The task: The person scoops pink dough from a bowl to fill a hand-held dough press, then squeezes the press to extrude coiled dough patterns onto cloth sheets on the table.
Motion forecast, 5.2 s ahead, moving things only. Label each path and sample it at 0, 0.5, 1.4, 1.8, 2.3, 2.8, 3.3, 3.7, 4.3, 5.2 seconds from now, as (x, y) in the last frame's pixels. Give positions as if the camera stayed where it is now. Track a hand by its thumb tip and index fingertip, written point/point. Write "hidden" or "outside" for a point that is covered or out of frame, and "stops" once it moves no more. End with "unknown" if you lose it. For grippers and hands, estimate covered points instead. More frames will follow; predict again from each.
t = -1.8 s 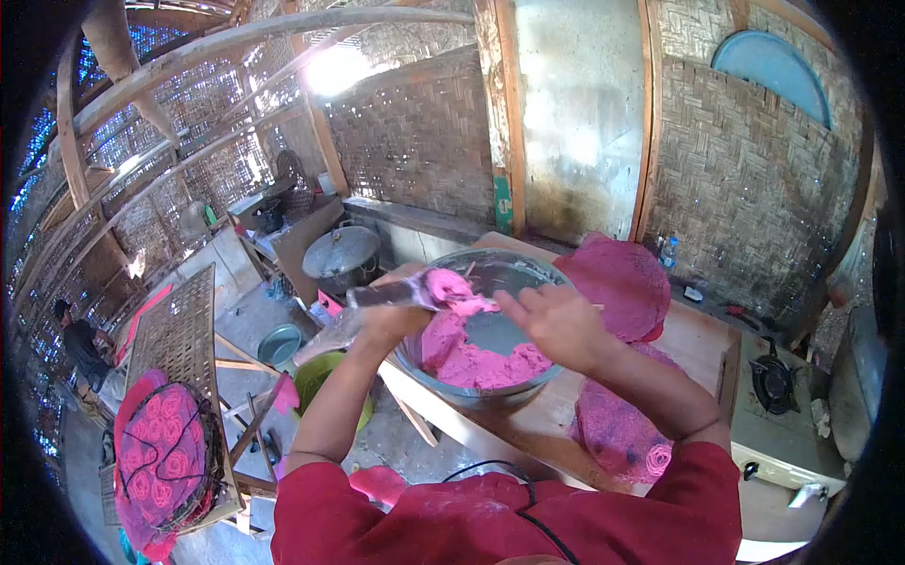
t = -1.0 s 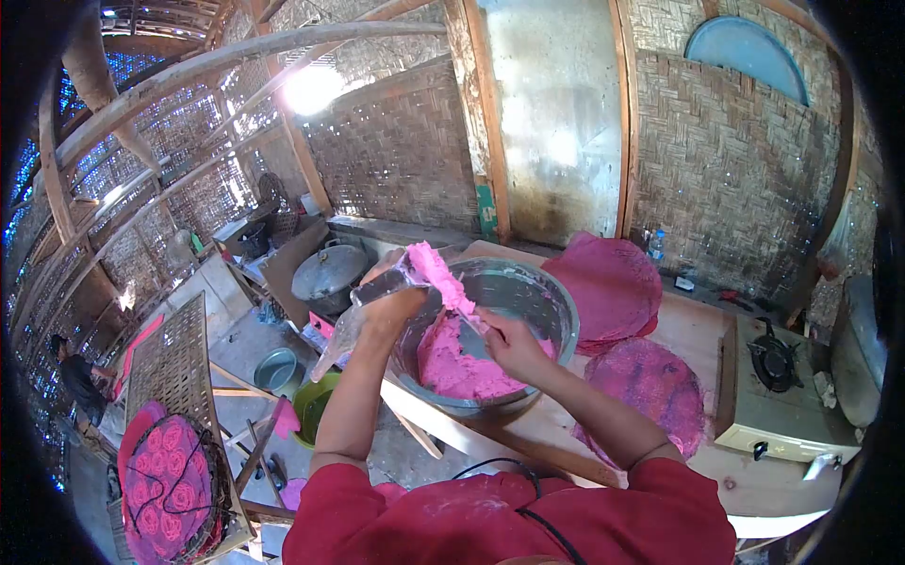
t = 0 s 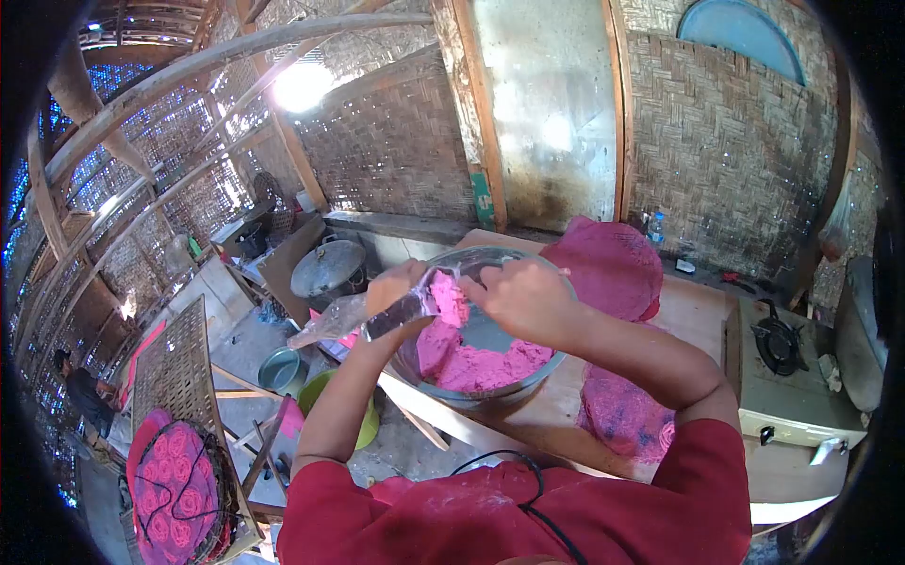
dough press barrel (brass tube with wooden handle): (430, 295) (418, 264) (259, 248) (279, 271) (340, 281) (269, 245) (309, 262) (295, 271) (317, 283) (630, 401)
dough press plunger with wooden handle: (339, 319) (362, 322) (364, 260) (379, 260) (411, 252) (372, 307) (375, 357) (363, 352) (393, 375) (705, 360)
dough-covered spatula knife: (458, 288) (429, 236) (465, 297) (439, 307) (429, 306) (477, 279) (458, 332) (454, 351) (486, 355) (529, 346)
left hand: (438, 291)/(425, 278) (437, 264)/(425, 253) (281, 232)/(280, 234) (302, 252)/(299, 248) (372, 265)/(364, 257) (288, 240)/(292, 240) (312, 260)/(319, 266) (297, 272)/(305, 279) (323, 289)/(330, 298) (643, 419)/(645, 389)
right hand: (497, 299)/(480, 282) (485, 299)/(468, 261) (507, 332)/(490, 309) (475, 338)/(461, 313) (461, 350)/(449, 320) (537, 306)/(516, 284) (515, 329)/(484, 320) (523, 346)/(493, 337) (491, 352)/(490, 344) (709, 418)/(730, 369)

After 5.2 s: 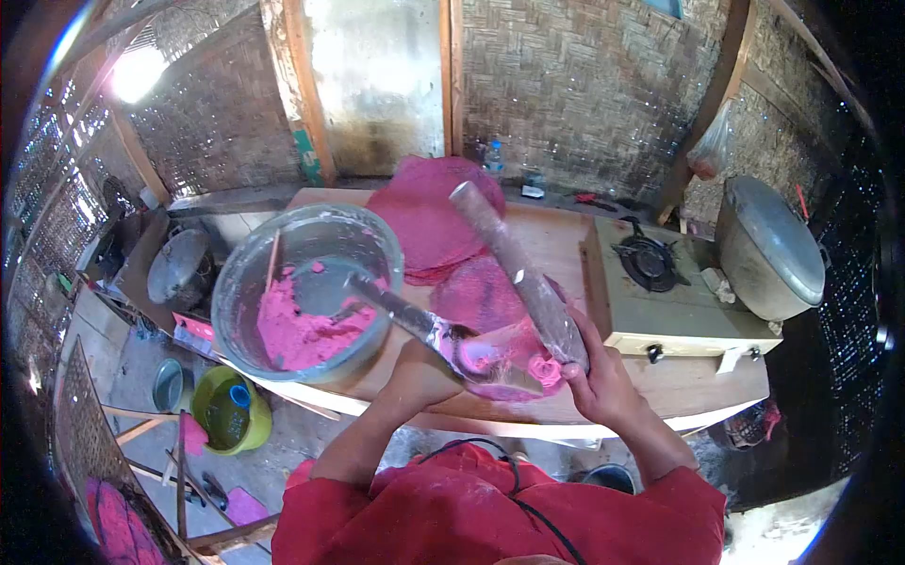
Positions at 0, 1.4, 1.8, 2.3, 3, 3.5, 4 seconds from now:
dough press barrel (brass tube with wooden handle): (464, 353) (574, 313) (588, 309) (589, 309) (589, 317) (585, 311) (624, 298)
dough press plunger with wooden handle: (540, 299) (582, 293) (597, 287) (598, 287) (601, 298) (599, 296) (644, 295)
left hand: (485, 371)/(480, 337) (545, 236)/(525, 244) (551, 226)/(546, 233) (558, 228)/(537, 231) (523, 275)/(528, 290) (541, 306)/(547, 326) (557, 340)/(565, 335)
right hand: (560, 366)/(577, 306) (612, 320)/(608, 339) (631, 316)/(627, 333) (632, 316)/(634, 333) (627, 331)/(617, 344) (623, 333)/(609, 345) (657, 343)/(643, 344)

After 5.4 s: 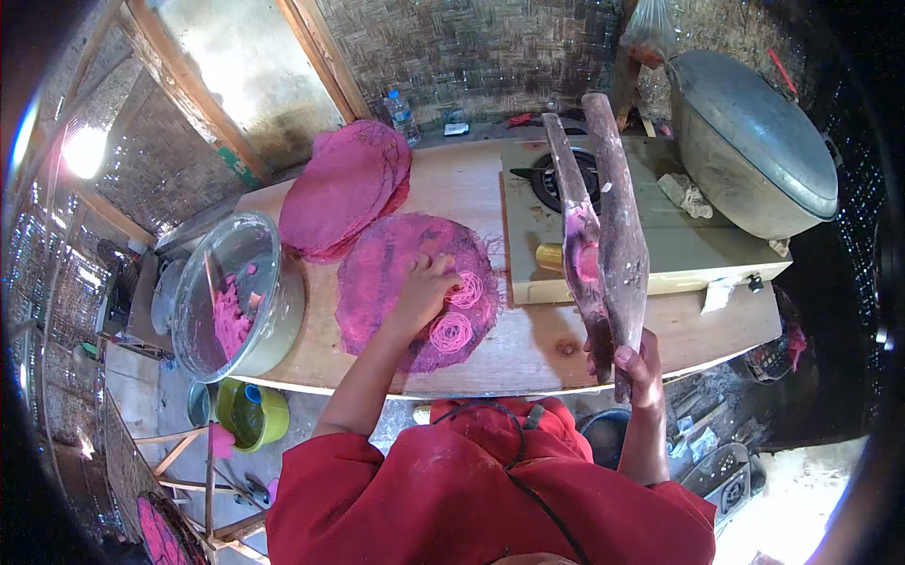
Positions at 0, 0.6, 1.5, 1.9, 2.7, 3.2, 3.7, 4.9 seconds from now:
dough press barrel (brass tube with wooden handle): (577, 254) (422, 326) (352, 326) (355, 322) (379, 339) (387, 294) (385, 285) (404, 246)
dough press plunger with wooden handle: (622, 251) (508, 273) (359, 301) (360, 297) (385, 317) (393, 271) (384, 262) (400, 226)
left hand: (445, 287)/(456, 285) (256, 220)/(338, 146) (264, 267)/(272, 268) (262, 264)/(272, 266) (292, 282)/(305, 286) (298, 239)/(308, 245) (298, 239)/(305, 246) (313, 218)/(324, 221)
right hand: (618, 352)/(600, 332) (571, 348)/(508, 353) (403, 305)/(424, 335) (408, 306)/(428, 332) (429, 322)/(448, 348) (437, 271)/(453, 300) (412, 257)/(445, 290) (421, 212)/(459, 239)

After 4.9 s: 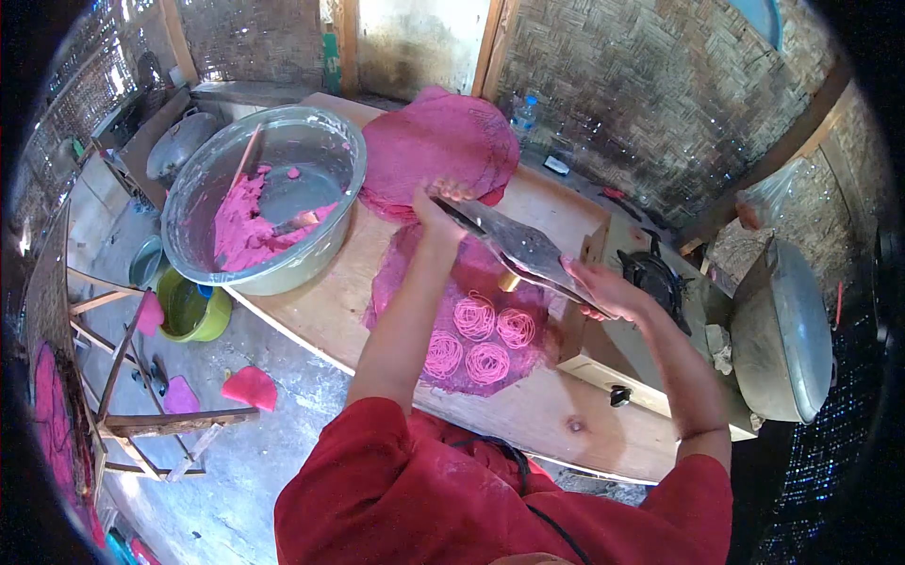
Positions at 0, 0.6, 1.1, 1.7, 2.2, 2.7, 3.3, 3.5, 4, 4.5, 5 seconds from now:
dough press barrel (brass tube with wooden handle): (518, 270) (545, 260) (543, 263) (537, 281) (502, 400) (441, 437) (283, 392) (279, 380) (276, 376) (267, 376) (254, 365)
dough press plunger with wooden handle: (526, 249) (550, 240) (546, 243) (536, 262) (532, 383) (424, 439) (242, 390) (237, 377) (239, 370) (232, 367) (229, 353)
left hand: (425, 175)/(438, 187) (461, 175)/(462, 186) (456, 180)/(458, 193) (437, 212)/(443, 227) (567, 407)/(571, 354) (488, 424)/(475, 376) (293, 418)/(280, 407) (284, 408)/(274, 397) (271, 405)/(264, 398) (250, 382)/(246, 376) (252, 376)/(252, 368)
right hand: (568, 255)/(573, 296) (589, 249)/(601, 286) (585, 251)/(603, 286) (581, 267)/(604, 297) (635, 409)/(637, 386) (531, 295)/(524, 294) (485, 288)/(486, 281) (484, 290)/(487, 284) (478, 290)/(484, 284) (482, 297)/(480, 289) (457, 277)/(461, 257)

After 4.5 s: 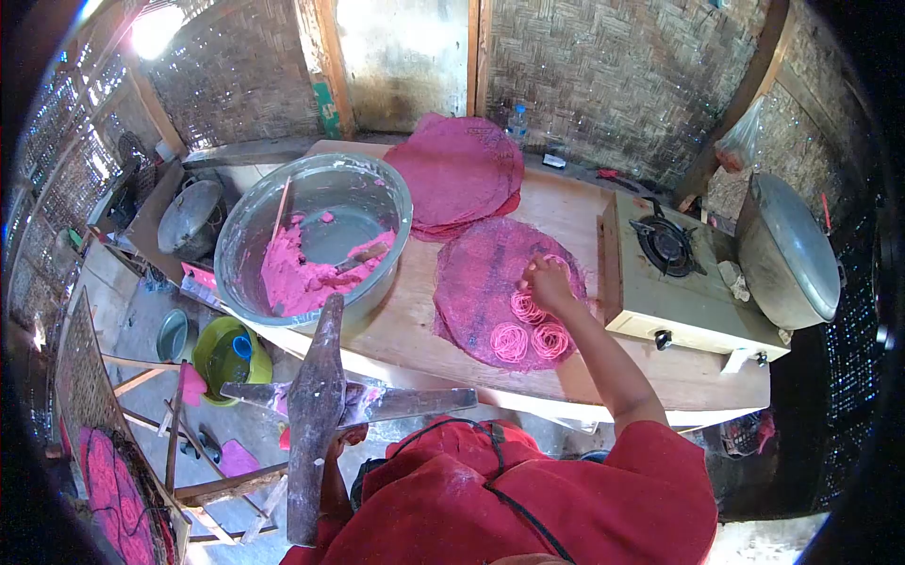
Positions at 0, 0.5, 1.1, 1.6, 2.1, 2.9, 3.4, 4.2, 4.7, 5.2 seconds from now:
dough press barrel (brass tube with wooden handle): (353, 404) (344, 394) (366, 352) (120, 408) (154, 378) (222, 272) (201, 262) (225, 273) (238, 271) (129, 272)
dough press plunger with wooden handle: (317, 404) (316, 389) (339, 330) (175, 277) (192, 414) (156, 376) (224, 349) (142, 345) (148, 347) (183, 370)
dough-covered spatula knife: (361, 260) (361, 260) (361, 260) (361, 260) (351, 257) (266, 261) (220, 236) (262, 255) (267, 271) (338, 262)
left hand: (339, 413)/(331, 409) (346, 404)/(341, 398) (383, 386)/(375, 359) (120, 417)/(96, 380) (172, 374)/(150, 363) (228, 275)/(218, 260) (222, 252)/(211, 237) (209, 260)/(200, 251) (226, 265)/(214, 250) (153, 288)/(145, 271)
right hand: (530, 285)/(527, 280) (520, 267)/(518, 251) (317, 326)/(300, 294) (290, 155)/(251, 184) (364, 250)/(368, 246) (315, 264)/(275, 251) (291, 299)/(255, 261) (316, 257)/(283, 241) (320, 291)/(279, 268) (353, 265)/(362, 256)

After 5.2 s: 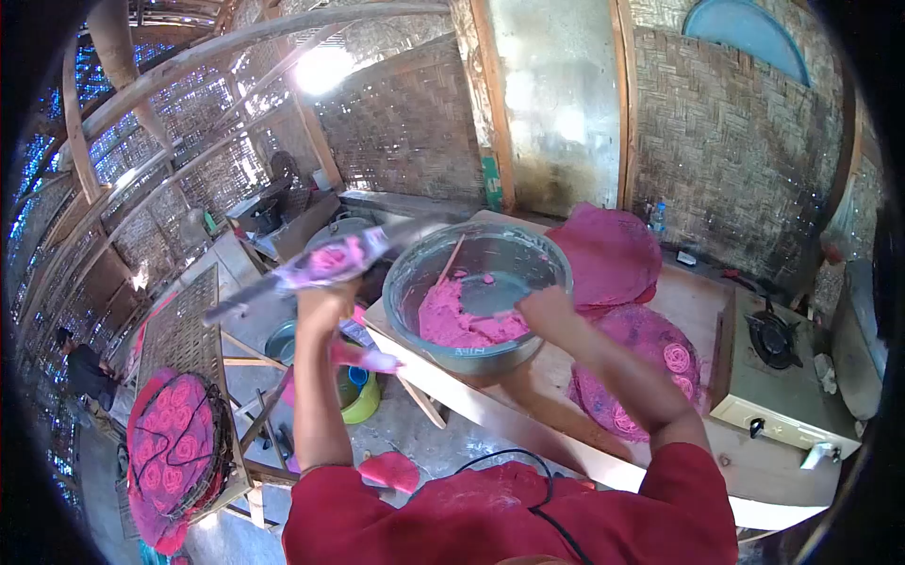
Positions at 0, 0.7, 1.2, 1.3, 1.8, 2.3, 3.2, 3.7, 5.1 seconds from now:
dough press barrel (brass tube with wooden handle): (331, 261) (484, 339) (574, 370) (594, 376) (681, 308) (678, 305) (679, 288) (661, 303) (670, 308)
dough press plunger with wooden handle: (353, 356) (593, 306) (608, 326) (621, 338) (702, 299) (687, 287) (688, 273) (667, 288) (676, 294)
dough-covered spatula knife: (502, 315) (531, 307) stops
left hand: (353, 282)/(345, 267) (516, 339)/(512, 318) (585, 406)/(602, 373) (605, 407)/(619, 374) (674, 246)/(665, 246) (651, 247)/(652, 255) (650, 227)/(648, 236) (627, 248)/(625, 256) (606, 255)/(622, 257)
right hand: (522, 318)/(529, 312) (621, 316)/(589, 352) (621, 378)/(639, 318) (627, 387)/(646, 331) (722, 335)/(701, 352) (707, 291)/(696, 319) (711, 282)/(711, 314) (689, 293)/(689, 320) (701, 296)/(701, 327)

